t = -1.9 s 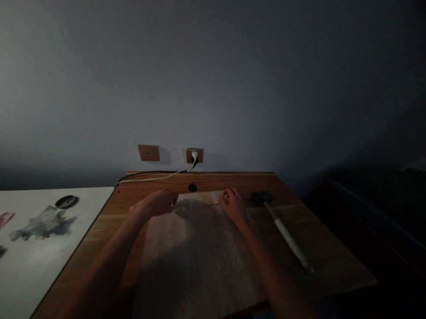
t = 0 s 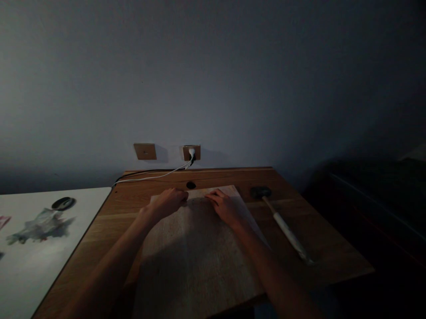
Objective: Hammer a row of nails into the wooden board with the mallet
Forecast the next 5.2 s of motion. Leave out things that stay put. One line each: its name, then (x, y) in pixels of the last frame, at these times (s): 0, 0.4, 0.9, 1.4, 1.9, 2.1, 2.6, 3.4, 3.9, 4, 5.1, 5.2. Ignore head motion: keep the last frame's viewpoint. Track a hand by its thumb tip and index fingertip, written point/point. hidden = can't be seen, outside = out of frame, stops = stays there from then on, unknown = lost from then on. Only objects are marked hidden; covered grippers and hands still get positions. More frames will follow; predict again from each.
bunch of small nails: (197, 198) (197, 198) (197, 198) (191, 200) (189, 200) (188, 200) (189, 197) (177, 189) (167, 189) (166, 188) (161, 188) (161, 189)
left hand: (182, 201)/(184, 205) (183, 201)/(185, 205) (184, 202)/(185, 205) (184, 202)/(185, 203) (182, 203)/(185, 208) (183, 203)/(186, 206) (189, 195)/(185, 198) (177, 180)/(179, 182) unknown
right hand: (210, 199)/(201, 197) (208, 199)/(201, 198) (206, 196)/(198, 196) (202, 200)/(197, 204) (195, 199)/(190, 203) (194, 200)/(189, 203) (195, 202)/(190, 203) (187, 187)/(181, 187) (167, 183)/(163, 184) (171, 182)/(166, 182) (176, 202)/(171, 199) (175, 202)/(171, 199)

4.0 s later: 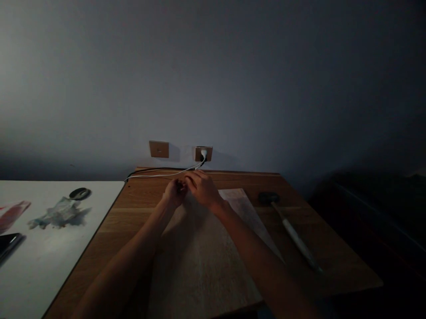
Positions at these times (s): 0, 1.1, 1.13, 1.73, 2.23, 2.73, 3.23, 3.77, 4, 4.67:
mallet with white handle: (285, 222) (285, 222) (285, 222) (285, 222) (285, 222) (285, 221) (270, 232) (236, 236) stops
pale wooden board: (209, 247) (209, 247) (209, 247) (209, 247) (209, 247) (209, 247) (209, 247) (209, 247) (209, 247) (232, 241)
bunch of small nails: (181, 186) (175, 186) (175, 186) (171, 186) (187, 193) (209, 203) (218, 213) (223, 219) stops
left hand: (180, 178)/(176, 180) (175, 177)/(179, 174) (175, 177)/(178, 174) (172, 177)/(174, 173) (188, 181)/(184, 186) (218, 193)/(207, 201) (222, 211)/(218, 217) (223, 226)/(229, 217) (198, 254)/(206, 234) (192, 278)/(195, 249)
right hand: (186, 180)/(180, 180) (187, 200)/(182, 197) (186, 200)/(182, 197) (183, 197)/(183, 194) (211, 195)/(210, 193) (286, 228)/(283, 213) (266, 235)/(256, 225) (231, 247)/(230, 228) (251, 254)/(247, 235) (279, 255)/(271, 238)

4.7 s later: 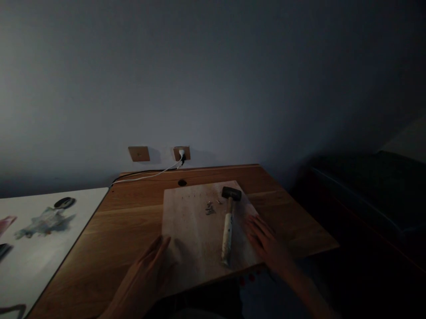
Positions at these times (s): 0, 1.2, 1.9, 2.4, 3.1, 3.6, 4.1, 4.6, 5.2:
mallet with white handle: (228, 218) (228, 218) (208, 221) (230, 212) stops
pale wooden board: (210, 229) (237, 215) (186, 235) stops
left hand: (169, 263)/(172, 238) (215, 260)/(218, 247) (166, 226)/(172, 220) (174, 206)/(178, 206) (201, 191)/(207, 186) (208, 192)/(216, 186) (210, 192)/(214, 191) (209, 193)/(215, 186) (209, 193)/(214, 186)
right hand: (249, 235)/(244, 221) (294, 233)/(292, 227) (199, 223)/(200, 216) (224, 212)/(228, 202) (226, 209)/(226, 208) (226, 209)/(228, 205) (224, 206)/(224, 209) unknown

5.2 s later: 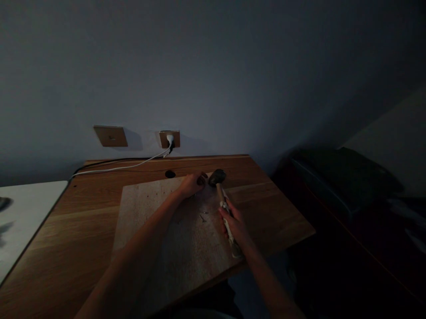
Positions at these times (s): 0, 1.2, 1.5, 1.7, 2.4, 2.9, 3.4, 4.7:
left hand: (200, 187)/(206, 179) (200, 187)/(207, 177) (200, 187)/(207, 177) (201, 187)/(207, 177) (202, 187)/(207, 178) (201, 187)/(206, 177) (201, 187)/(206, 178) (186, 199)/(186, 196)
right hand: (218, 207)/(219, 197) (216, 215)/(218, 196) stops

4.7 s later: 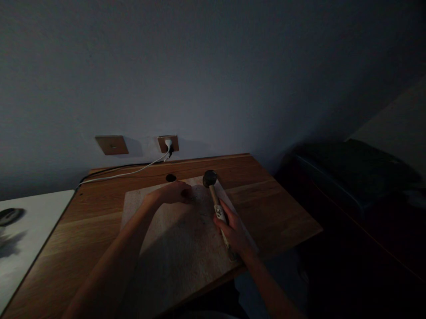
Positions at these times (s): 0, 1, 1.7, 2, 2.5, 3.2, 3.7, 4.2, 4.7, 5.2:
left hand: (187, 202)/(187, 199) (192, 186)/(200, 182) (192, 186)/(200, 182) (192, 187)/(201, 183) (192, 190)/(198, 184) (193, 191)/(199, 181) (193, 191)/(198, 179) (192, 190)/(198, 179) (192, 191)/(198, 180) (187, 199)/(195, 191)

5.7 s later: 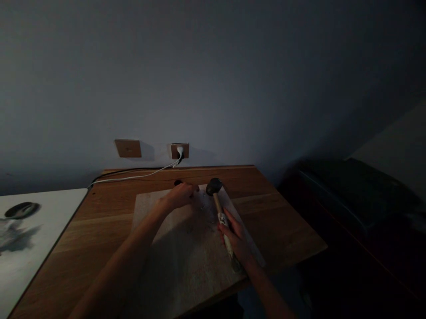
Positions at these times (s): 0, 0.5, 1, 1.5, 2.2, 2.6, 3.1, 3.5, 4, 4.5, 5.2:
mallet with white handle: (222, 217) (217, 216) (215, 216) (213, 219) (213, 219) (218, 215) (217, 215) (213, 217) (210, 218) (207, 220) (206, 221)
left hand: (190, 198)/(198, 195) (191, 197)/(197, 195) (195, 198)/(199, 186) (195, 199)/(198, 184) (195, 199)/(198, 184) (196, 202)/(197, 197) (190, 208)/(194, 208) (181, 197)/(186, 197) (184, 198)/(189, 196) (186, 198)/(190, 188) (186, 198)/(191, 189)
right hand: (219, 223)/(220, 208) (214, 219)/(213, 203) (214, 223)/(212, 206) (211, 226)/(207, 210) (211, 225)/(207, 209) (216, 221)/(215, 205) (215, 221)/(214, 204) (211, 225)/(209, 208) (207, 224)/(205, 208) (205, 227)/(202, 209) (204, 229)/(202, 209)

